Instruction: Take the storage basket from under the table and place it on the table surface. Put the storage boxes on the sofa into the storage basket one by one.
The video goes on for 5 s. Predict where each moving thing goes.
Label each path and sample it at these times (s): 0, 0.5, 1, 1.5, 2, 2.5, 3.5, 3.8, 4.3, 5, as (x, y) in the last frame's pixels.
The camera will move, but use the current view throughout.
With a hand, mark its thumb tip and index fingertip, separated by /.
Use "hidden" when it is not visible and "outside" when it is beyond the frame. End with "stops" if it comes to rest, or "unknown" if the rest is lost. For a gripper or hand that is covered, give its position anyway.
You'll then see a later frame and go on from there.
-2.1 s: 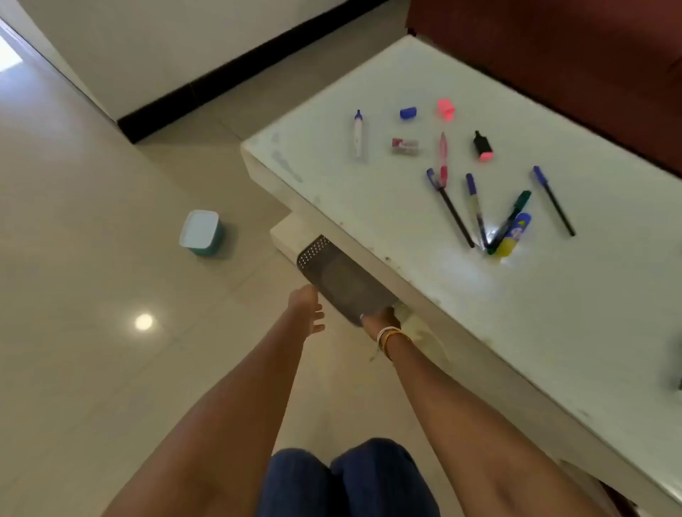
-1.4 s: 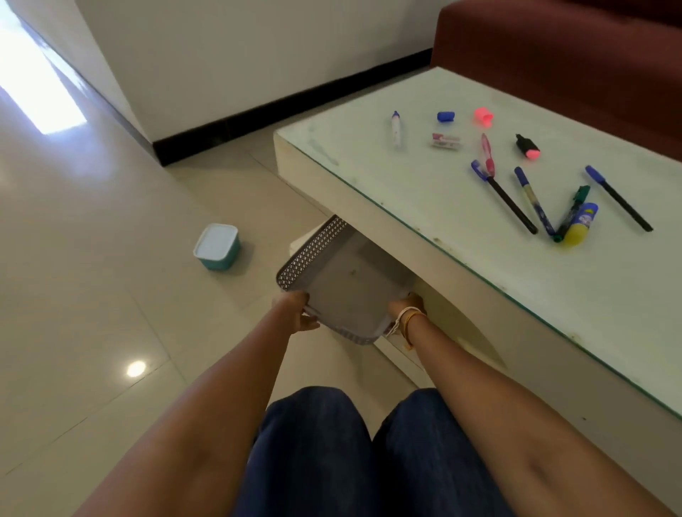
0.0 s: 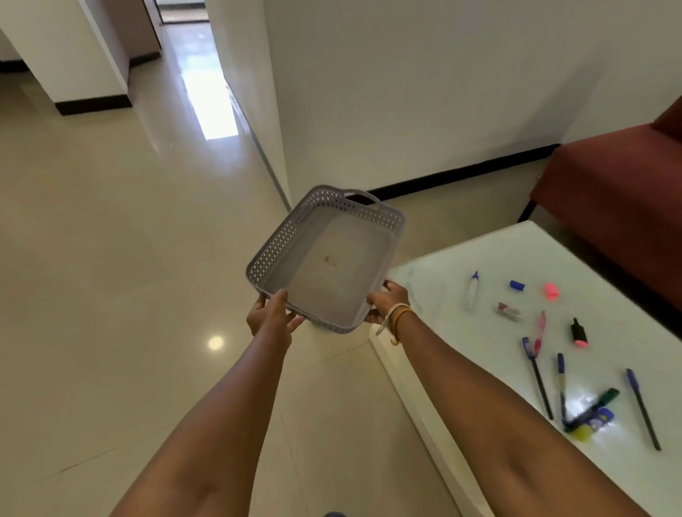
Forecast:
gray plastic storage basket: (327, 259) (419, 225) (488, 201) (521, 227) (517, 255) (528, 245) (539, 241) stops
left hand: (292, 293)/(278, 289) (383, 220)/(360, 223) (447, 156)/(437, 151) (492, 195)/(482, 187) (503, 223)/(489, 222) (523, 190)/(509, 186) (346, 64)/(360, 52) (376, 43)/(387, 35) (479, 23)/(490, 19) outside
right hand: (370, 303)/(371, 285) (499, 244)/(507, 240) (548, 203)/(545, 201) (559, 226)/(557, 232) (534, 257)/(531, 266) (537, 215)/(563, 215) (369, 100)/(389, 103) (400, 87)/(416, 90) (500, 55)/(508, 66) outside

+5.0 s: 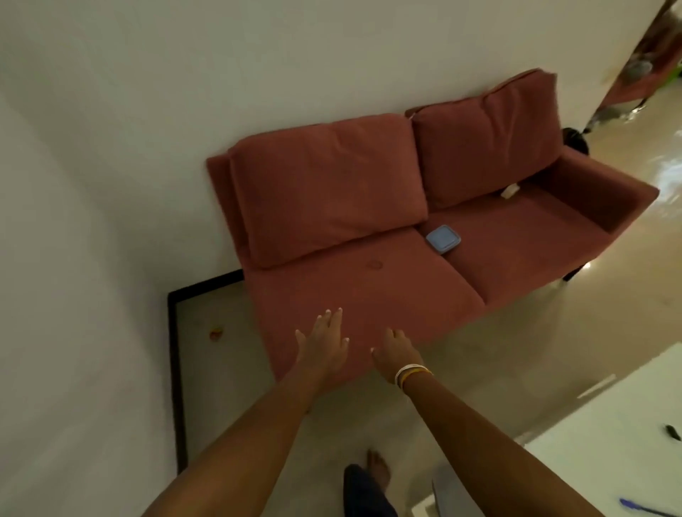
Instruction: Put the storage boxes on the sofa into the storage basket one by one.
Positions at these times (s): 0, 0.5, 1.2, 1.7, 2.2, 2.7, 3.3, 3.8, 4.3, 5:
square box with blue lid: (443, 239) (443, 239) (443, 239) (443, 239) (443, 241) (461, 224) (504, 233) (514, 303) (522, 442) (461, 515)
left hand: (348, 332)/(338, 303) (392, 252)/(384, 234) (417, 220)/(404, 211) (447, 229)/(430, 224) (444, 245)/(427, 246) (475, 227)/(454, 234) (531, 227)/(520, 236) (551, 302)/(539, 311) (566, 443)/(557, 450) outside
right hand: (376, 346)/(387, 332) (421, 267)/(429, 258) (436, 235)/(436, 232) (460, 232)/(456, 226) (459, 239)/(455, 240) (483, 218)/(480, 216) (530, 218)/(527, 214) (539, 276)/(535, 273) (539, 398)/(540, 394) (476, 479)/(471, 475)

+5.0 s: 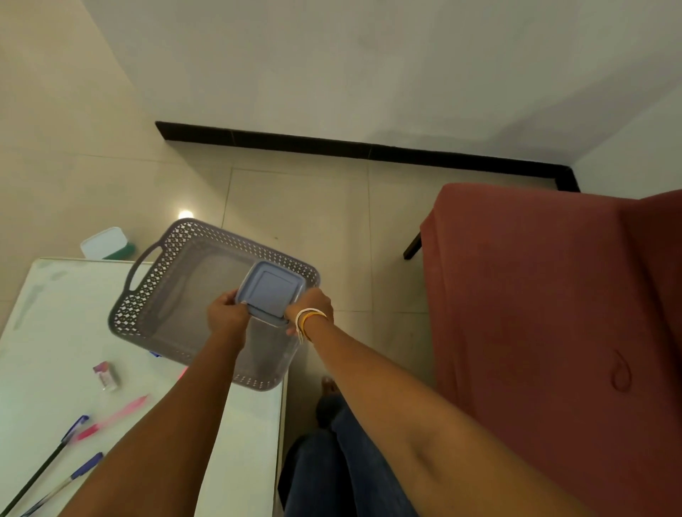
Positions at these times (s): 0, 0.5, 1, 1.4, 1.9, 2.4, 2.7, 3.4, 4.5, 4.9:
small box with pink lid: outside outside outside outside outside outside outside outside (548, 453) (365, 287)
left hand: (248, 310)/(244, 297) (267, 323)/(244, 304) (439, 471)/(414, 395) outside outside outside outside outside (546, 485)/(537, 455) (362, 322)/(357, 300)
right hand: (289, 309)/(295, 311) (317, 328)/(315, 317) (472, 467)/(469, 420) outside outside outside outside outside (592, 508)/(577, 440) (412, 304)/(400, 273)

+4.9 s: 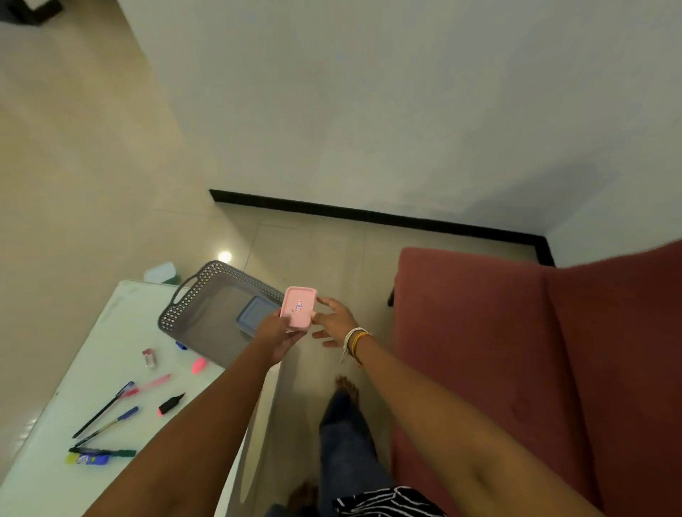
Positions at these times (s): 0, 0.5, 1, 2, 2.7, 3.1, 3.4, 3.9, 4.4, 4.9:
square box with blue lid: (256, 316) (256, 316) (256, 316) (266, 312) (255, 297) stops
small box with pink lid: (298, 307) (258, 267) (225, 283) stops
left hand: (289, 324)/(293, 314) (259, 282)/(257, 281) (231, 293)/(230, 295) (245, 302)/(243, 314) (220, 201)/(216, 211) (229, 167)/(221, 180) (207, 157)/(202, 172) (152, 161)/(151, 177) (153, 229)/(159, 237) (169, 272)/(172, 279)
right hand: (313, 315)/(316, 300) (296, 263)/(291, 263) (279, 269)/(277, 271) (271, 291)/(266, 287) (257, 200)/(250, 197) (253, 154)/(246, 157) (231, 144)/(227, 149) (172, 144)/(171, 152) (167, 218)/(166, 222) (166, 261)/(166, 260)

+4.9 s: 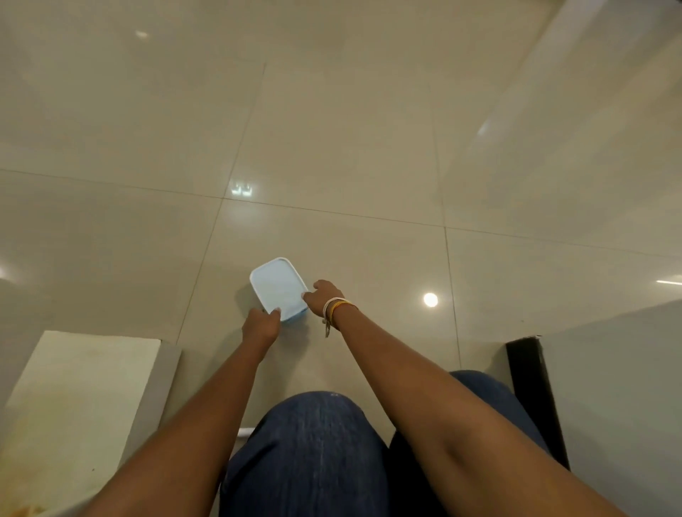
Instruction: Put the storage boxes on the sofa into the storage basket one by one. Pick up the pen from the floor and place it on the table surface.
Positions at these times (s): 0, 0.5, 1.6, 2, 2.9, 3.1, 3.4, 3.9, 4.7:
teal box with pale lid: (280, 288) (291, 270) hidden hidden outside outside hidden hidden hidden
left hand: (279, 309)/(270, 316) (283, 292)/(272, 298) unknown
right hand: (305, 296)/(315, 292) (318, 278)/(317, 280) unknown

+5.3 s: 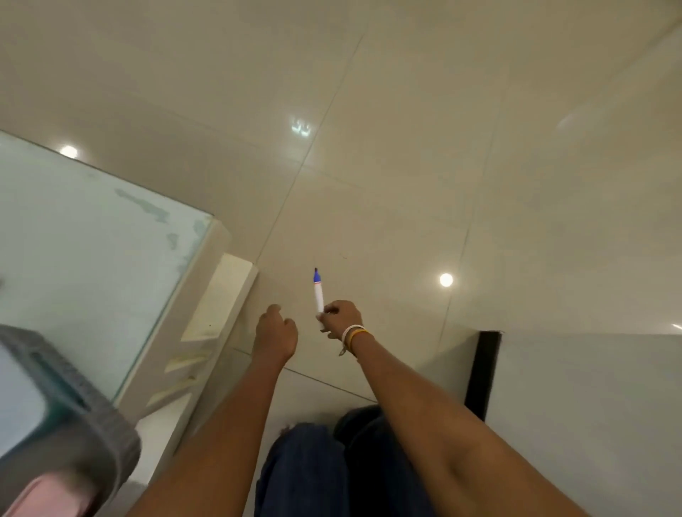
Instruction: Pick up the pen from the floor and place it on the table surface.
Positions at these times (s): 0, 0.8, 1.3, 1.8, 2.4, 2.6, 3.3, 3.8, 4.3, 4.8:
white marker pen with blue tip: (319, 293) (327, 272) (321, 163) (146, 115) outside outside outside outside outside outside
left hand: (287, 319)/(276, 305) (193, 316)/(170, 300) (183, 215)/(146, 231) (4, 124)/(3, 167) outside outside outside outside outside outside
right hand: (317, 317)/(319, 316) (345, 330)/(362, 327) (351, 155)/(360, 162) (137, 61)/(156, 75) outside outside outside outside outside outside

